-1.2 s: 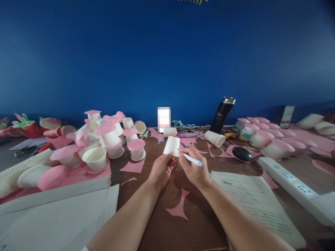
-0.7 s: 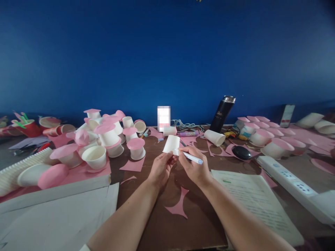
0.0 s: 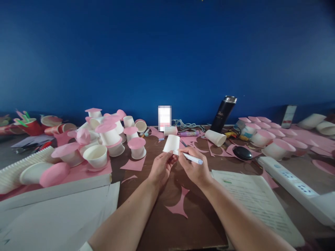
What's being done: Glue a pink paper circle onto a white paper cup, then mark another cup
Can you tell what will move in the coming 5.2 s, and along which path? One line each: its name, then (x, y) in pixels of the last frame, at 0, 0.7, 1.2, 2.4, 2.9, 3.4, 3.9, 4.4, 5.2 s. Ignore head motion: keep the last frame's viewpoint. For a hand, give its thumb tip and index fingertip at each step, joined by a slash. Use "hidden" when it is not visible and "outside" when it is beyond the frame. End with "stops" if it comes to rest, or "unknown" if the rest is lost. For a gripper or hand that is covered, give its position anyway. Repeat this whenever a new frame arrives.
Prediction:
right hand: (181, 154)/(179, 152) (185, 151)/(183, 148) (183, 152)/(181, 149) (182, 153)/(180, 151) (179, 155)/(177, 154) (186, 150)/(184, 146) (183, 152)/(180, 149) stops

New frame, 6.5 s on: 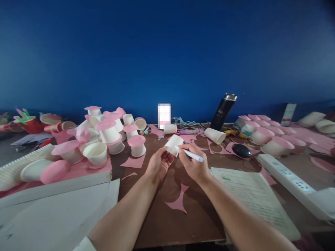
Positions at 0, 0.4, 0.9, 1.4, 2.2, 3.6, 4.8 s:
white marker pen: (193, 155) (193, 155) (193, 155) (193, 155) (200, 151) (192, 156) (190, 156)
right hand: (182, 150)/(179, 148) (182, 151)/(179, 148) (182, 150)/(180, 148) (182, 151)/(180, 148) (189, 142)/(187, 138) (182, 150)/(180, 148) (181, 151)/(179, 149)

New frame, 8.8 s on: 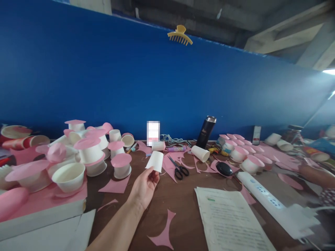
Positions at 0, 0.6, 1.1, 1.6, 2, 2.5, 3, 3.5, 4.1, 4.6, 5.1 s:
left hand: (153, 168)/(154, 168) (153, 167)/(153, 167) (154, 167)/(155, 167) (161, 169)/(162, 169) (162, 170)/(163, 169) (162, 170)/(162, 174) (162, 170)/(162, 173) (161, 170)/(162, 172) (160, 169)/(161, 171) stops

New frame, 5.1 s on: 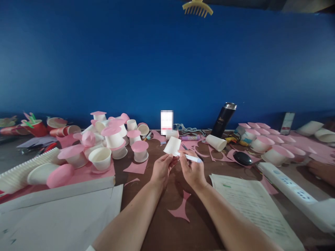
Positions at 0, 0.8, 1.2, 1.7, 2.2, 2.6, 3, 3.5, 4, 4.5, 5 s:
left hand: (175, 154)/(175, 155) (174, 154)/(174, 155) (173, 154)/(172, 155) (170, 155)/(170, 154) stops

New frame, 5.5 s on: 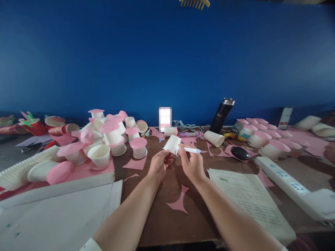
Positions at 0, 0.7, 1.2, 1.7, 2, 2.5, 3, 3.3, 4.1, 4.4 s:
left hand: (169, 151)/(169, 151) (172, 151)/(171, 152) (172, 150)/(171, 152) (174, 151)/(173, 154) (174, 152)/(174, 156) stops

